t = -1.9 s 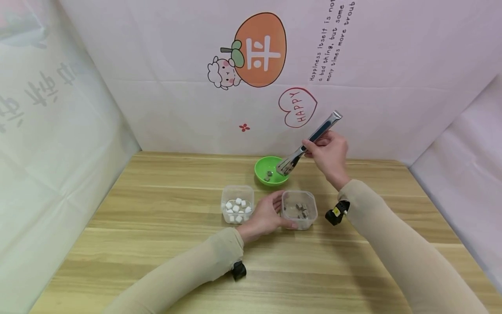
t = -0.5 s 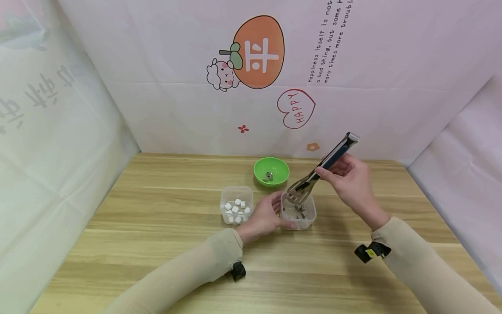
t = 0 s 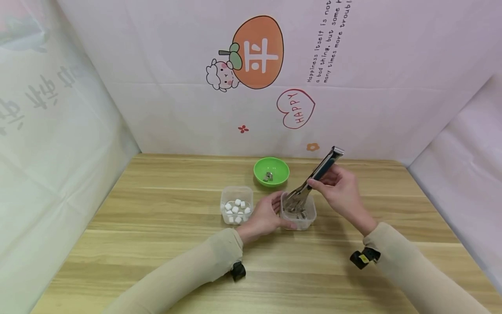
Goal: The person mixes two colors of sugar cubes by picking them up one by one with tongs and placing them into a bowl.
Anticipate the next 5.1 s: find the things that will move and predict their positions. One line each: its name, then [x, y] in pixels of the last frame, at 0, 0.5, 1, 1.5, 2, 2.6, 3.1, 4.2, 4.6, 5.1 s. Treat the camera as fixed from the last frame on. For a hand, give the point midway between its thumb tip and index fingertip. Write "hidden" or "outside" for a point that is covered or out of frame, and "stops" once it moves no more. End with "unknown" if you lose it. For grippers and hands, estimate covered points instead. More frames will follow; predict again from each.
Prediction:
metal tongs with dark teal grips: [315, 178] [308, 180] [310, 179] [308, 180] [316, 174] [328, 160] [322, 148] [305, 141] [314, 144] [327, 158]
brown sugar cube: hidden hidden hidden hidden [289, 204] [292, 191] [287, 179] [277, 172] [275, 178] [275, 178]
right hand: [316, 178] [309, 182] [310, 180] [308, 180] [318, 174] [330, 158] [325, 144] [308, 138] [316, 140] [328, 157]

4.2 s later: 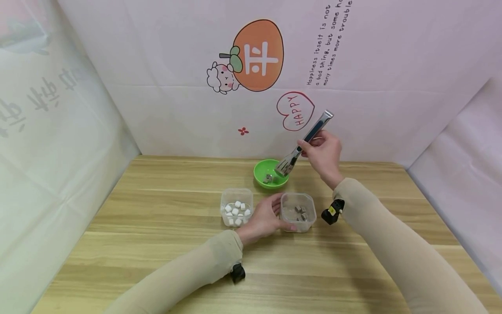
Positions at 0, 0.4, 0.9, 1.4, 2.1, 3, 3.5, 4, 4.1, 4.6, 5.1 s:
metal tongs with dark teal grips: [304, 143] [313, 146] [326, 160] [318, 176] [311, 182] [313, 182] [316, 179] [323, 171] [325, 169] [325, 154] [311, 145]
brown sugar cube: hidden hidden hidden hidden hidden hidden hidden [293, 202] [293, 200] [292, 187] [281, 176]
right hand: [308, 140] [316, 142] [328, 159] [319, 177] [312, 184] [314, 182] [318, 179] [326, 169] [327, 166] [326, 151] [313, 141]

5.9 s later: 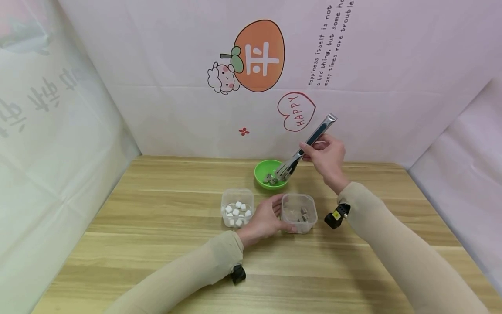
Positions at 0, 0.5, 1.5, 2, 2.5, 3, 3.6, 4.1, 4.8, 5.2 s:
metal tongs with dark teal grips: [307, 147] [322, 153] [309, 183] [311, 179] [307, 184] [313, 178] [315, 182] [311, 182] [324, 169] [324, 159]
brown sugar cube: hidden hidden hidden hidden hidden hidden hidden hidden [294, 203] [291, 193]
right hand: [309, 142] [323, 151] [310, 184] [312, 179] [308, 184] [315, 176] [316, 179] [313, 180] [327, 166] [326, 155]

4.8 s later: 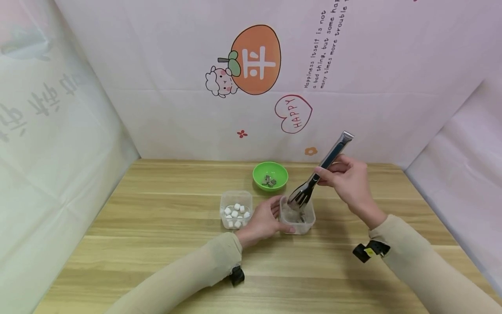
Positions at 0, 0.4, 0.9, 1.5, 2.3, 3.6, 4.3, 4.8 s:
metal tongs with dark teal grips: [321, 169] [320, 160] [309, 148] [298, 149] [319, 155] [314, 183] [309, 180] [311, 184]
brown sugar cube: [292, 203] [289, 194] [279, 179] [272, 180] hidden hidden hidden hidden
right hand: [323, 167] [322, 156] [311, 144] [301, 145] [320, 152] [316, 182] stops

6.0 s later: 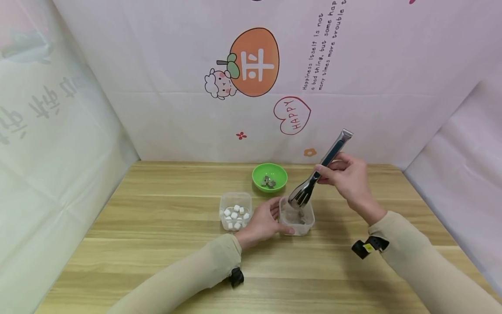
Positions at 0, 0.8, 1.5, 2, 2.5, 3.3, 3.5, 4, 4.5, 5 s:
metal tongs with dark teal grips: [321, 168] [306, 149] [297, 148] [302, 148] [320, 154] [314, 178] [313, 182] [309, 185] stops
brown sugar cube: [293, 203] [280, 179] [272, 177] hidden hidden hidden hidden hidden hidden hidden
right hand: [322, 165] [308, 144] [299, 144] [305, 142] [319, 151] [315, 176] [314, 179] stops

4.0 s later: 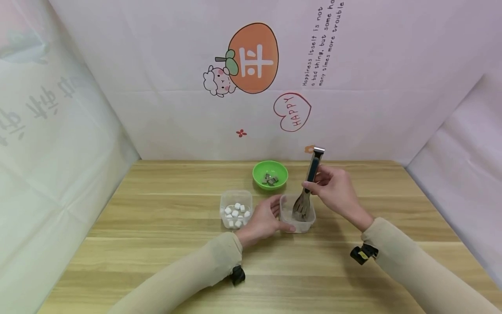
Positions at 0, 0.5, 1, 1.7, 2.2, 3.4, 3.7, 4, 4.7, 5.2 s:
metal tongs with dark teal grips: [310, 182] [308, 181] [310, 183] [319, 169] [321, 154] [303, 145] [310, 148] [317, 154] [313, 180] [305, 184]
brown sugar cube: hidden hidden hidden [294, 204] [292, 190] [277, 178] hidden hidden hidden hidden
right hand: [310, 181] [310, 178] [312, 180] [320, 165] [323, 149] [305, 141] [311, 144] [318, 152] [314, 179] [306, 184]

